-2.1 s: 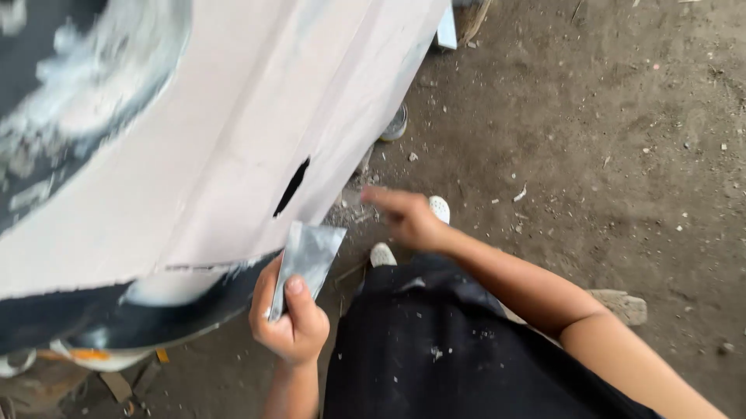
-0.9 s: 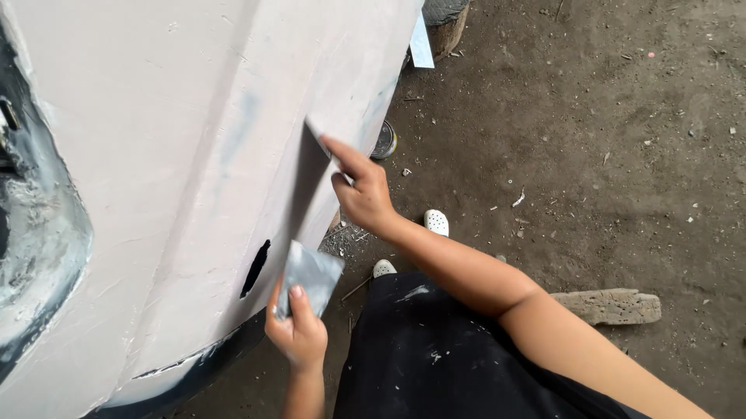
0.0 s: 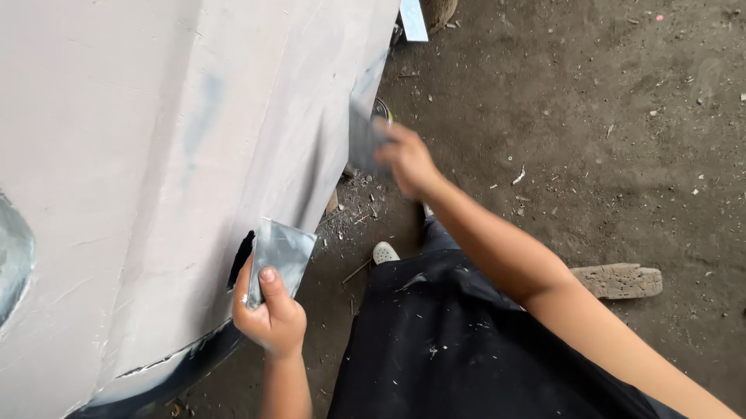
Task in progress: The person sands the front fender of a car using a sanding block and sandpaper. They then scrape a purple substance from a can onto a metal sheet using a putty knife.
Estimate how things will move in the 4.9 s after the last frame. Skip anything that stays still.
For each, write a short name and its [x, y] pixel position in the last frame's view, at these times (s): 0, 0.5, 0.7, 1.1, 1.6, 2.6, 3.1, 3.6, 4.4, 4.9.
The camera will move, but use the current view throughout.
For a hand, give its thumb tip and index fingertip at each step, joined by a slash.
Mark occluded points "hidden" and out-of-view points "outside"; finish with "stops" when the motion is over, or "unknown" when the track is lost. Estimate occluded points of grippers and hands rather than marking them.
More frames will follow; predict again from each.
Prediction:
small metal putty scraper: [281, 256] [276, 308] [284, 293] [291, 299] [302, 244] [256, 344] [260, 337] [305, 286] [290, 290] [300, 284]
large metal putty scraper: [366, 137] [348, 100] [317, 130] [339, 91] [359, 229] [281, 227] [286, 234] [353, 241] [341, 99] [360, 93]
left hand: [265, 271]/[257, 255] [258, 314]/[258, 300] [266, 300]/[267, 286] [272, 307]/[271, 288] [280, 254]/[288, 244] [238, 356]/[241, 335] [240, 352]/[237, 332] [279, 296]/[284, 274] [268, 300]/[276, 291] [277, 296]/[285, 282]
right hand: [379, 158]/[367, 137] [349, 109]/[352, 77] [325, 152]/[322, 112] [344, 121]/[339, 78] [379, 245]/[346, 225] [296, 248]/[281, 213] [301, 250]/[280, 221] [374, 267]/[348, 249] [337, 124]/[333, 82] [363, 91]/[363, 68]

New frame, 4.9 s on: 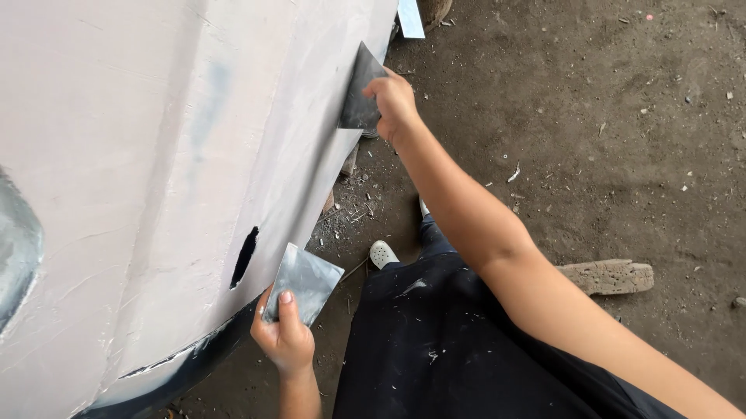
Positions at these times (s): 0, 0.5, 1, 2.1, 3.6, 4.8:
small metal putty scraper: [305, 282] [320, 224] [303, 243] [304, 310] outside outside
large metal putty scraper: [362, 91] [362, 203] [368, 213] [338, 312] outside outside
left hand: [283, 294]/[291, 280] [292, 226]/[300, 212] [277, 255]/[276, 233] [277, 318]/[284, 293] outside outside
right hand: [366, 89]/[365, 66] [369, 213]/[335, 180] [392, 236]/[347, 230] [346, 323]/[317, 302] outside outside

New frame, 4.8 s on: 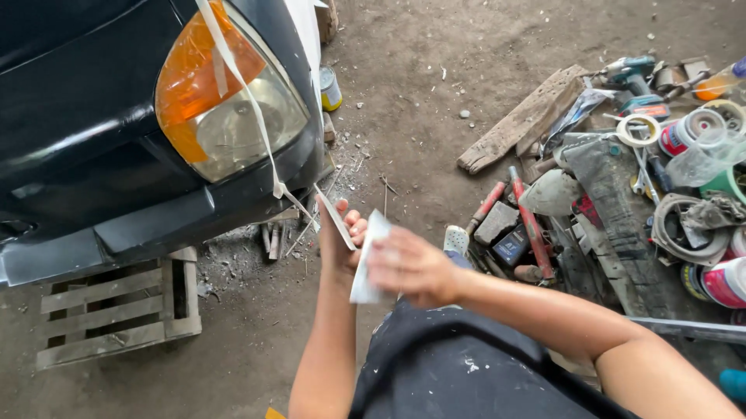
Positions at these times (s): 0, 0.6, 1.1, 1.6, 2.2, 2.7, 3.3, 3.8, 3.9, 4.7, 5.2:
small metal putty scraper: [335, 218] [367, 243] [383, 195] [396, 197] [404, 191] [403, 170] [466, 164] [429, 43] [416, 41] outside outside
large metal putty scraper: [372, 258] [422, 265] [475, 148] [442, 204] [444, 193] [426, 186] [461, 86] [503, 40] [502, 13] [528, 54] outside
left hand: [322, 200]/[344, 204] [374, 216]/[385, 226] [356, 193]/[372, 185] [375, 193]/[381, 190] [388, 193]/[392, 191] [375, 183]/[400, 162] [453, 156]/[455, 152] [411, 30]/[419, 37] [415, 31]/[430, 31] outside outside
right hand: [397, 261]/[379, 249] [423, 250]/[413, 214] [486, 162]/[500, 156] [446, 219]/[431, 189] [451, 204]/[442, 175] [439, 211]/[418, 186] [464, 99]/[462, 78] [502, 48]/[510, 26] [513, 10]/outside [525, 53]/[534, 29] outside

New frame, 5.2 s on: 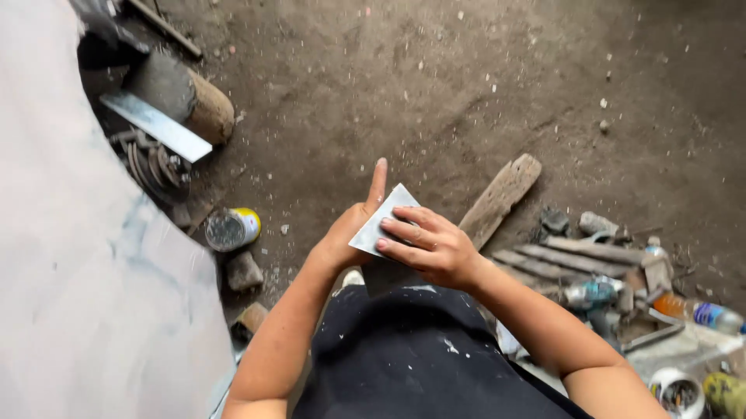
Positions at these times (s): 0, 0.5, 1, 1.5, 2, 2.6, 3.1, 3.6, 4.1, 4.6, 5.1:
small metal putty scraper: [387, 277] [421, 145] [372, 19] outside outside outside outside outside outside outside outside
large metal putty scraper: [387, 223] [422, 49] outside outside outside outside outside outside outside outside outside
left hand: [393, 234]/[368, 164] [433, 137]/[388, 50] outside/[370, 5] outside outside outside unknown
right hand: [403, 252]/[384, 243] [436, 77]/[421, 60] outside outside outside outside outside outside outside outside outside

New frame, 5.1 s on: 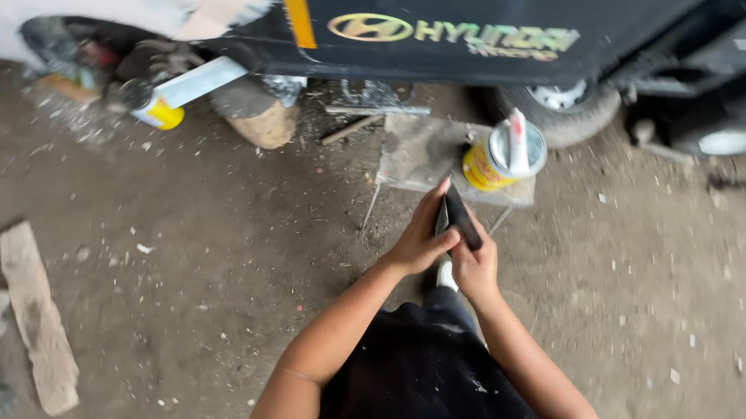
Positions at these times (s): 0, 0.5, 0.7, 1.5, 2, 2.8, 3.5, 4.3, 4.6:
small metal putty scraper: [462, 216] [463, 214] [463, 197] [500, 335] [527, 320] [551, 301] [573, 289] [563, 260] [585, 261]
large metal putty scraper: [443, 216] [432, 174] [447, 194] [447, 282] [472, 367] [557, 279] [551, 299] [608, 327] [602, 334]
left hand: [452, 238]/[444, 183] [454, 186]/[432, 163] [471, 207]/[441, 180] [462, 296]/[435, 284] [480, 383]/[464, 369] [537, 310]/[495, 312] [576, 306]/[502, 295] [614, 328]/[588, 312] [607, 329]/[581, 315]
right hand: [456, 235]/[455, 212] [465, 209]/[457, 199] [468, 207]/[459, 201] [505, 326]/[488, 336] [540, 324]/[517, 310] [574, 286]/[541, 275] [586, 306]/[561, 300] [584, 242]/[564, 217] [598, 275]/[583, 255]

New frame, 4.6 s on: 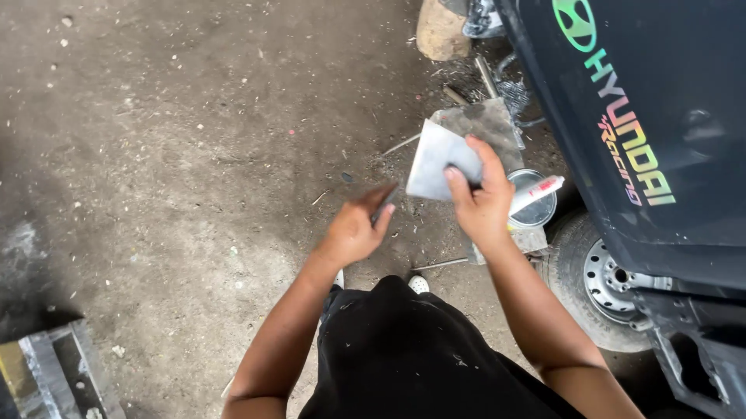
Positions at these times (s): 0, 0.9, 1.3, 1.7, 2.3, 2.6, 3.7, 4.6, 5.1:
small metal putty scraper: [443, 162] [440, 246] [440, 262] [455, 261] [462, 218] [476, 194] [411, 160] [456, 166] [468, 167]
large metal putty scraper: [384, 205] [417, 213] [424, 233] [435, 225] [472, 180] [517, 152] [447, 127] [489, 133] [496, 148]
left hand: [390, 203]/[393, 180] [357, 173]/[373, 171] [433, 206]/[433, 199] [418, 218]/[410, 218] [403, 182]/[402, 171] [394, 181]/[384, 185] [433, 201]/[417, 173] [446, 222]/[418, 148] [488, 278]/[492, 219]
right hand: [436, 184]/[447, 155] [430, 226]/[425, 220] [428, 235]/[437, 234] [450, 231]/[449, 230] [487, 191]/[477, 192] [529, 172]/[516, 156] [466, 160]/[449, 167] [513, 166]/[484, 145] [500, 178]/[485, 179]

